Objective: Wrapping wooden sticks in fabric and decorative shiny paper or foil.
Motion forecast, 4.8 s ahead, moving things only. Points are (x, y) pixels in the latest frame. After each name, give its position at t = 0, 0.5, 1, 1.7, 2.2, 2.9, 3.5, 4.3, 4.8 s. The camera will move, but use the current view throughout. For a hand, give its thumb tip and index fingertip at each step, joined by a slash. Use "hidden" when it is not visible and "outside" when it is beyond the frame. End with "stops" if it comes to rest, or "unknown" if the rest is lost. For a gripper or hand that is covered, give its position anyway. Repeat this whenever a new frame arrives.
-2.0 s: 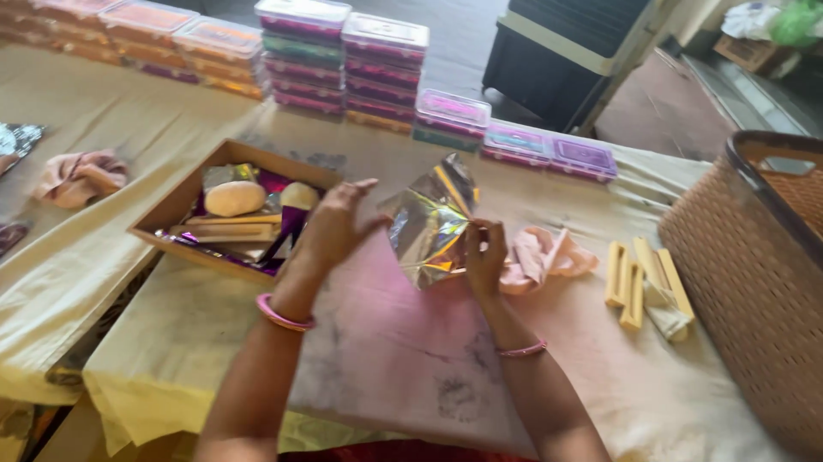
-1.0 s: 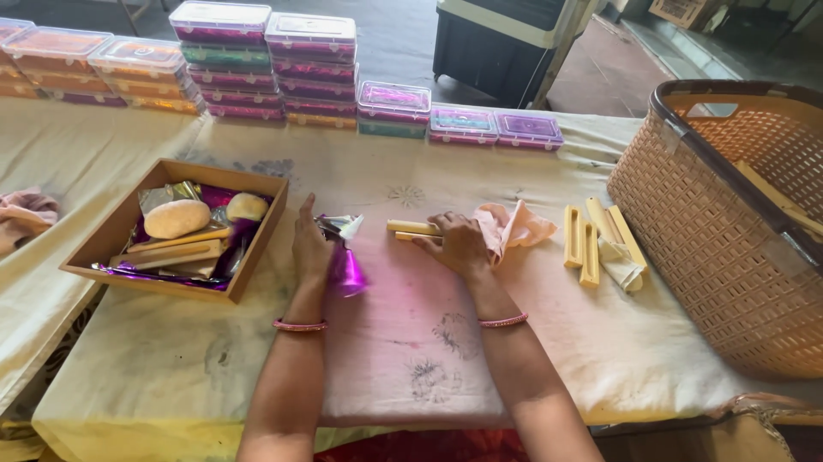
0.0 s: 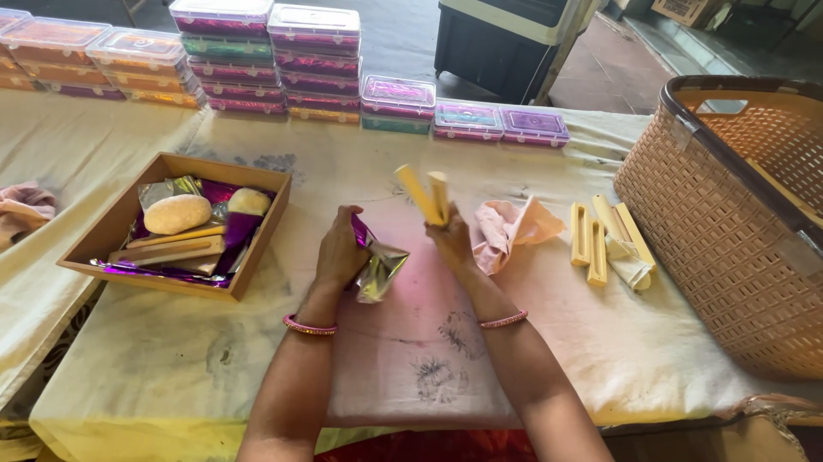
purple and silver foil sheet: (375, 259) (380, 264) (385, 254) (393, 287) (380, 264) (354, 222) (358, 237) (374, 239) (380, 226)
pair of slotted wooden sticks: (428, 196) (446, 195) (404, 206) (382, 208) (375, 222) (368, 254) (384, 259) (391, 264) (393, 264)
left hand: (369, 238)/(356, 210) (366, 233)/(354, 216) (368, 235)/(362, 216) (395, 252)/(391, 224) (369, 257)/(358, 220) (374, 256)/(363, 216) (374, 275)/(377, 255) (382, 278)/(378, 251) (381, 268)/(379, 248)
right hand: (431, 223)/(437, 204) (418, 220)/(427, 198) (399, 235)/(407, 204) (379, 237)/(386, 214) (389, 249)/(386, 220) (375, 267)/(377, 239) (392, 219)/(386, 221) (410, 231)/(407, 223) (428, 222)/(432, 221)

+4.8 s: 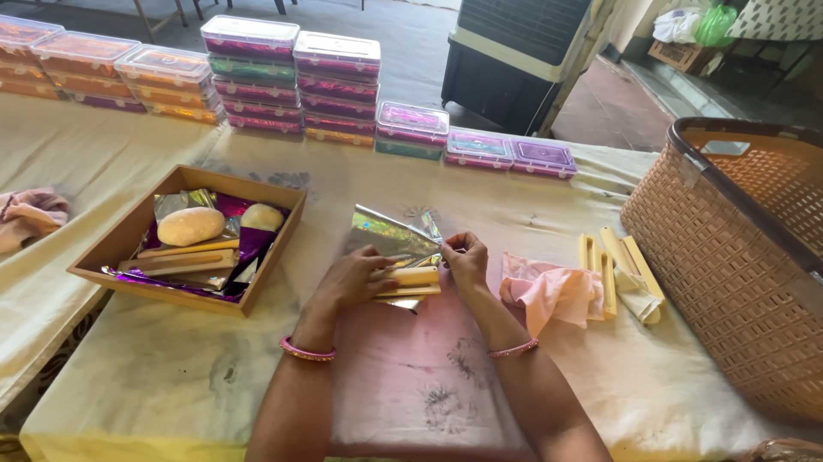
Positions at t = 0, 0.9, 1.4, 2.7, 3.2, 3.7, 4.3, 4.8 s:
pair of slotted wooden sticks: (408, 281) (408, 274) (392, 256) (387, 270) (392, 276) stops
left hand: (397, 284)/(395, 265) (391, 274)/(394, 261) (378, 267)/(377, 244) (381, 298)/(375, 254) (382, 289)/(376, 258) (386, 282)/(381, 263) stops
right hand: (442, 243)/(446, 242) (445, 263)/(435, 260) (423, 260)/(429, 242) (414, 275)/(413, 255) (411, 282)/(405, 264) (412, 287)/(409, 263) (400, 309)/(410, 280) (407, 296)/(410, 288)

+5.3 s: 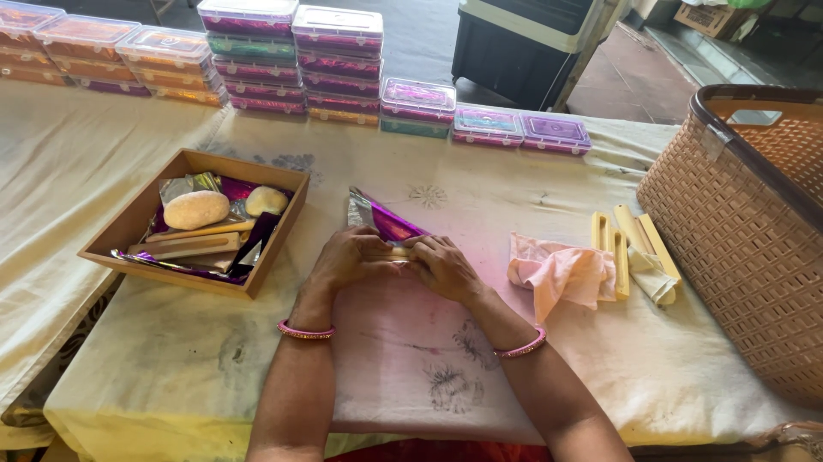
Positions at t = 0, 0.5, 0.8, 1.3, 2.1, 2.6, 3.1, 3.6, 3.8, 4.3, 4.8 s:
left hand: (392, 268)/(387, 245) (385, 258)/(390, 244) (390, 257)/(388, 241) (387, 249)/(389, 243) (394, 249)/(394, 245) (383, 249)/(384, 245) (385, 245)/(384, 247) (379, 239)/(375, 219) (386, 236)/(371, 228) (400, 272)/(399, 255) (398, 275)/(398, 253)
right hand: (408, 266)/(411, 257) (412, 264)/(417, 253) (422, 244)/(423, 242) (423, 245)/(425, 244) (426, 247)/(420, 240) (419, 247)/(422, 240) (399, 263)/(401, 248) (396, 264)/(402, 244) (398, 261)/(402, 243) (401, 259)/(401, 245) (432, 238)/(417, 230)

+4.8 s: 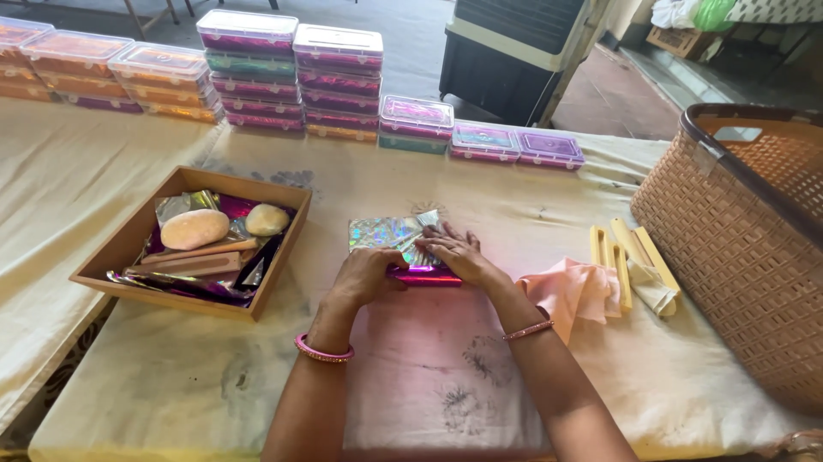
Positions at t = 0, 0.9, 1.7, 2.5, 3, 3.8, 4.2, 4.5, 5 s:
purple and silver foil sheet: (401, 246) (409, 254) (401, 243) (407, 250) (416, 258) (473, 278) (472, 272) (471, 270) (473, 263)
left hand: (404, 287)/(403, 266) (403, 292)/(405, 267) (401, 287)/(401, 264) (403, 285)/(398, 267) (415, 286)/(408, 271) (465, 313)/(460, 292) (467, 311)/(465, 287) (466, 302)/(460, 279) (460, 291)/(461, 266)
right hand: (434, 251)/(419, 243) (437, 253)/(438, 233) (408, 292)/(407, 280) (418, 282)/(410, 266) (430, 293)/(422, 268) (500, 278)/(495, 281) (486, 295)/(491, 281) (488, 305)/(486, 285) (491, 281)/(491, 270)

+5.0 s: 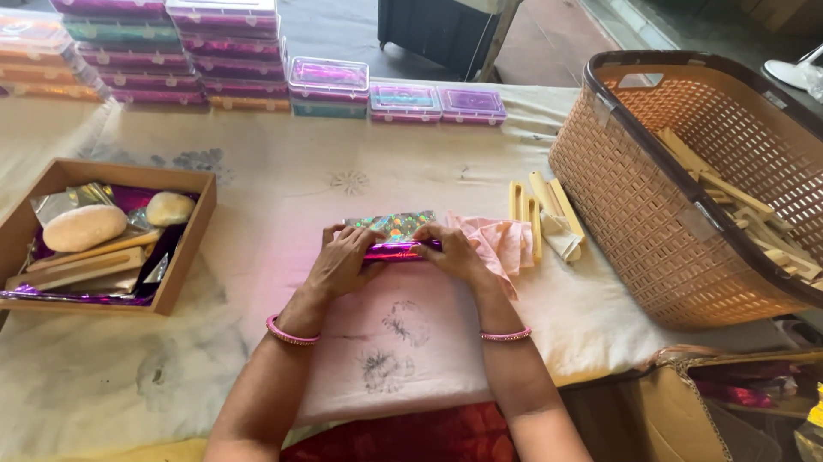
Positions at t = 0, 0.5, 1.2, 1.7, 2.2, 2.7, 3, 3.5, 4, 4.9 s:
purple and silver foil sheet: (395, 236) (396, 245) (397, 241) (396, 243) (397, 249) (383, 249) stops
left hand: (383, 265)/(382, 241) (384, 267)/(379, 245) (381, 259)/(376, 243) (382, 258)/(380, 238) (382, 254)/(375, 246) (367, 257)/(355, 228) (366, 251)/(363, 239) (361, 252)/(364, 238) (359, 252)/(364, 240) (353, 248)/(357, 235)
right hand: (414, 251)/(414, 240) (419, 269)/(418, 248) (424, 257)/(419, 240) (411, 235)/(416, 214) (418, 254)/(422, 243) (412, 254)/(399, 234) (408, 252)/(397, 236) (408, 253)/(396, 238) (412, 250)/(400, 218) (421, 243)/(415, 216)

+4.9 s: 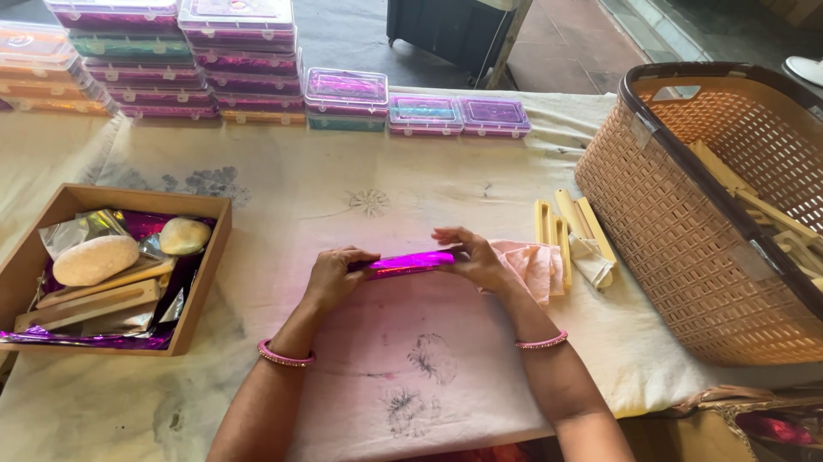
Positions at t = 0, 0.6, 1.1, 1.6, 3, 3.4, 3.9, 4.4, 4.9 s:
left hand: (371, 268)/(376, 253) (369, 260)/(370, 254) (361, 253)/(365, 251) (367, 259)/(365, 247) (378, 269)/(361, 219) (383, 287)/(366, 218) (393, 274)/(392, 260) (387, 269)/(385, 257) (388, 271)/(384, 258)
right hand: (443, 262)/(438, 233) (430, 277)/(428, 241) (439, 262)/(442, 223) (436, 268)/(439, 223) (436, 263)/(434, 256) (442, 258)/(442, 252) (422, 268)/(420, 257) (433, 248)/(440, 252) (441, 247)/(449, 238)

